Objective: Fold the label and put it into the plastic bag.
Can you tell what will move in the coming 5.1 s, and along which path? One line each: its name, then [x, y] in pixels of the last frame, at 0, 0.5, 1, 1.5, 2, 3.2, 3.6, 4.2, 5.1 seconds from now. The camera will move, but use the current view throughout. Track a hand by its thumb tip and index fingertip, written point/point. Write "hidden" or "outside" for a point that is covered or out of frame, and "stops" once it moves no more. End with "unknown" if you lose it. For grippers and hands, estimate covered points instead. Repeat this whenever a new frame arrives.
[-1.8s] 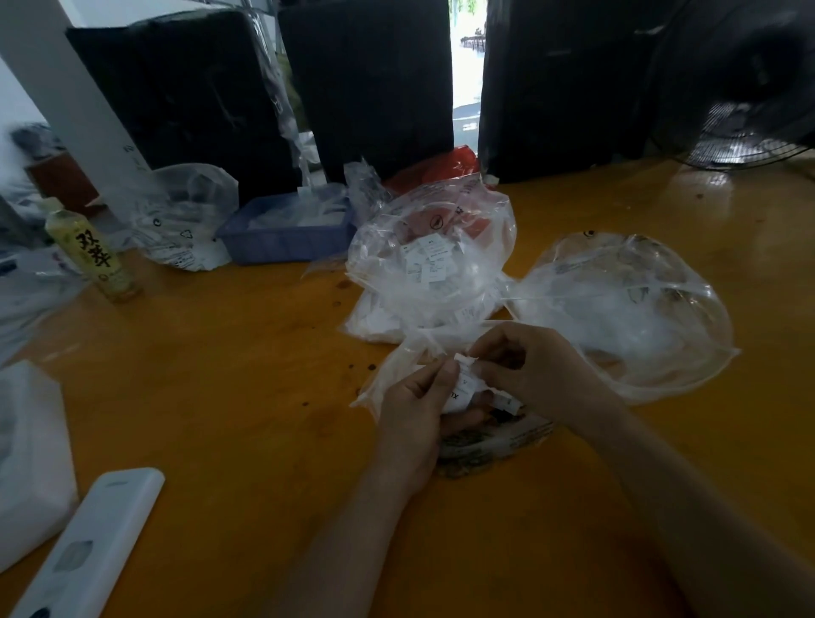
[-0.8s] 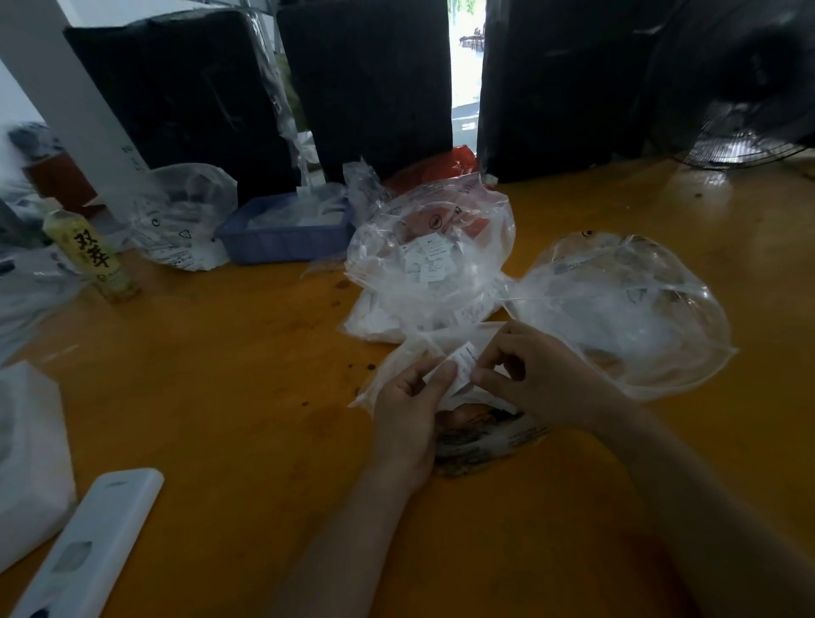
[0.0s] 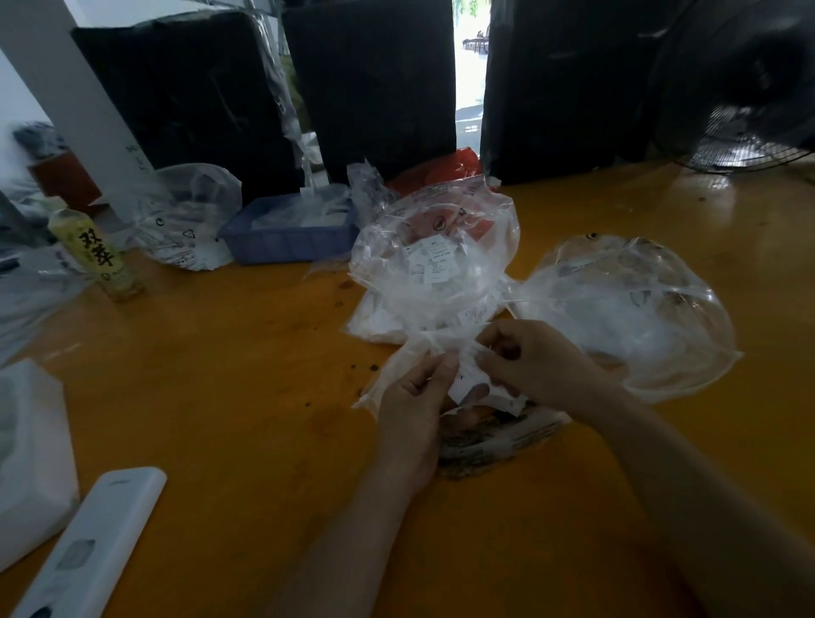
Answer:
small clear plastic bag: hidden hidden hidden [543, 332] [472, 383] [461, 379] [460, 386] [465, 381] [475, 388]
white printed label: hidden hidden hidden hidden hidden hidden [502, 377] [511, 339] [481, 360]
left hand: [455, 356]/[459, 350] [434, 355]/[460, 357] [432, 356]/[458, 366] [442, 351]/[464, 357] [471, 359]/[478, 369] [469, 374]/[462, 367] [475, 374]/[464, 367] [464, 370]/[458, 363] [480, 377]/[484, 369]
right hand: [474, 352]/[474, 352] [496, 294]/[485, 297] [611, 334]/[603, 342] [556, 306]/[552, 324] [485, 355]/[487, 362] [521, 334]/[506, 339] [490, 365]/[501, 373] [500, 352]/[499, 323] [482, 364]/[493, 367]

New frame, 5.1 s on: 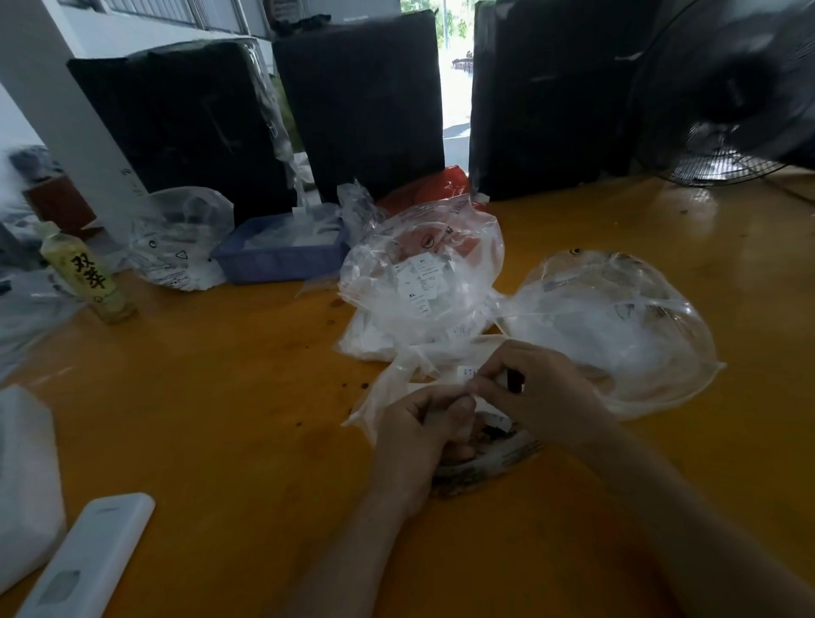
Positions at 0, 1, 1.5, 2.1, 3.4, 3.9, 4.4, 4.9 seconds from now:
small clear plastic bag: [463, 405] [455, 394] [467, 378] [469, 374] [430, 345] hidden hidden hidden
white printed label: [469, 377] [464, 371] [474, 361] [472, 357] hidden hidden hidden hidden
left hand: [468, 394]/[471, 385] [436, 387]/[437, 378] [439, 385]/[437, 372] [446, 384]/[443, 369] [422, 362]/[435, 359] [411, 369]/[440, 367] [416, 372]/[447, 374] [416, 373]/[447, 376]
right hand: [470, 381]/[480, 384] [474, 369]/[473, 371] [494, 350]/[491, 343] [495, 349]/[495, 342] [451, 327]/[440, 328] [476, 298]/[472, 317] [593, 340]/[589, 352] [598, 319]/[611, 353]

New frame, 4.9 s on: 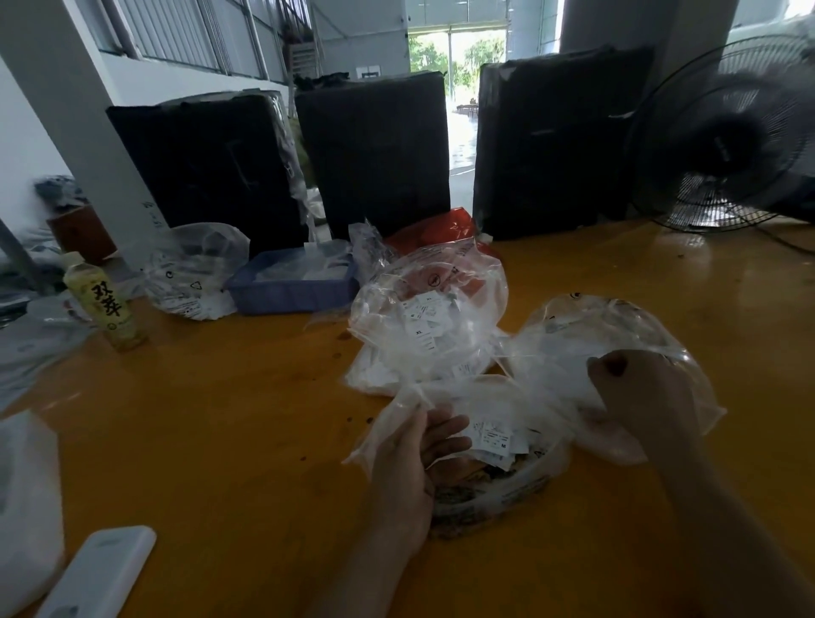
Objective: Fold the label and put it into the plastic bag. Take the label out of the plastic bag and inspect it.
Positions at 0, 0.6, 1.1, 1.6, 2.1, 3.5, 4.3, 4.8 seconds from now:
small clear plastic bag: [579, 378] [504, 382] [458, 428] [455, 435] [455, 436] [464, 414] [467, 423] [470, 426]
white printed label: hidden hidden hidden hidden [483, 408] [471, 411] [472, 419] [474, 423]
left hand: [421, 410]/[452, 414] [434, 404]/[454, 405] [464, 424]/[469, 424] [456, 431]/[452, 423] [449, 427]/[451, 418] [449, 420]/[458, 414] [448, 420]/[452, 411] [461, 425]/[459, 419]
right hand: [598, 362]/[612, 395] [532, 365]/[521, 378] [471, 406]/[473, 417] [483, 426]/[486, 416] [498, 382]/[496, 400] [480, 406]/[484, 402] stops

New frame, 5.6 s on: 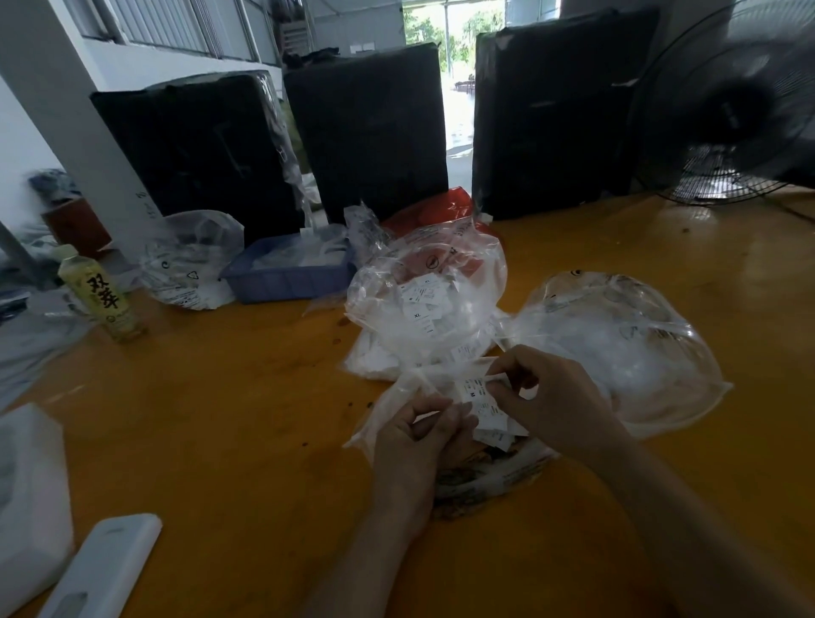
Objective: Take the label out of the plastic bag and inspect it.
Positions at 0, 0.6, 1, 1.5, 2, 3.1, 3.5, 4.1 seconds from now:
small clear plastic bag: [474, 401] [471, 412] [463, 418] hidden hidden hidden hidden hidden
white printed label: [478, 394] [475, 414] [465, 424] hidden hidden hidden hidden hidden
small clear plastic bag: hidden hidden hidden hidden hidden hidden [481, 376] [460, 411]
left hand: [459, 407]/[452, 404] [455, 411]/[454, 400] [454, 405]/[456, 397] [417, 382]/[445, 387] [420, 389]/[452, 396] [421, 391]/[456, 406] [455, 388]/[465, 386] [463, 407]/[459, 414]
right hand: [488, 381]/[492, 384] [488, 396]/[478, 391] [466, 402]/[461, 403] [463, 337]/[459, 333] [513, 335]/[509, 354] [599, 359]/[592, 377] [510, 356]/[495, 366] [470, 388]/[469, 402]

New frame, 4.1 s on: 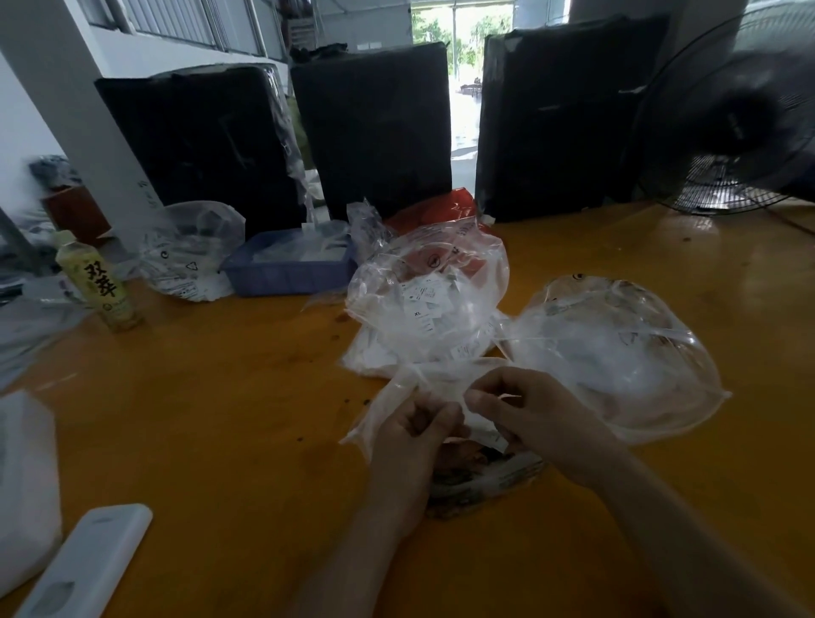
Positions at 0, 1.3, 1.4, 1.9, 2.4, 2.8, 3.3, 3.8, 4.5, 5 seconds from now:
small clear plastic bag: [458, 410] [448, 411] [448, 411] [462, 395] [470, 397] [474, 403] [474, 416] [460, 423] [436, 360] [435, 323]
white printed label: hidden [499, 375] [507, 360] [479, 374] [478, 387] [479, 399] [475, 416] [459, 430] [436, 357] [434, 321]
left hand: [461, 406]/[458, 413] [442, 402]/[444, 394] [442, 403]/[445, 396] [448, 406]/[447, 391] [456, 408]/[455, 395] [457, 410]/[459, 397] [458, 404]/[460, 397] [451, 400]/[454, 397] [408, 387]/[447, 392] [415, 390]/[447, 399]
right hand: [470, 387]/[468, 401] [507, 356]/[502, 362] [501, 369]/[505, 348] [498, 366]/[492, 360] [498, 375]/[486, 366] [497, 384]/[484, 378] [484, 382]/[490, 378] [470, 395]/[469, 382] [474, 343]/[470, 334] [469, 320]/[459, 317]

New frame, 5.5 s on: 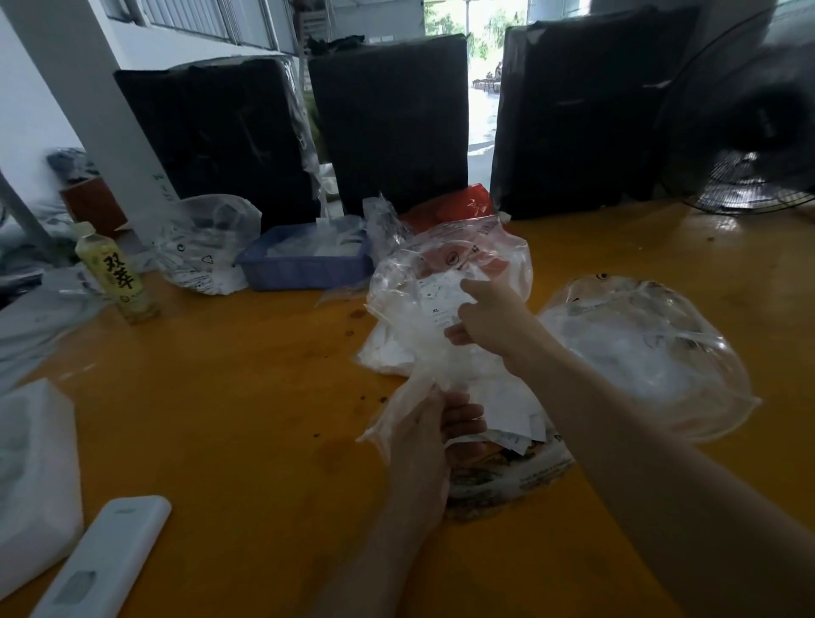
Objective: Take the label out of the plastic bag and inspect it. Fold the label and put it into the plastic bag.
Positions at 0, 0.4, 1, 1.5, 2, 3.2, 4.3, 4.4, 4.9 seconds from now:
small clear plastic bag: hidden hidden hidden hidden [588, 368] [501, 419] [482, 419] stops
left hand: [438, 389]/[469, 400] [438, 389]/[471, 403] [437, 391]/[470, 407] [444, 389]/[478, 408] [445, 390]/[475, 405] [497, 416]/[486, 385] [467, 404]/[475, 403] [470, 408]/[477, 405] [477, 415]/[474, 403]
right hand: [466, 312]/[462, 282] [532, 317]/[526, 337] [617, 374]/[612, 372] [618, 373]/[613, 378] [606, 350]/[609, 365] [514, 406]/[507, 413] [508, 420]/[508, 408] [512, 411]/[514, 416] [534, 382]/[533, 397]

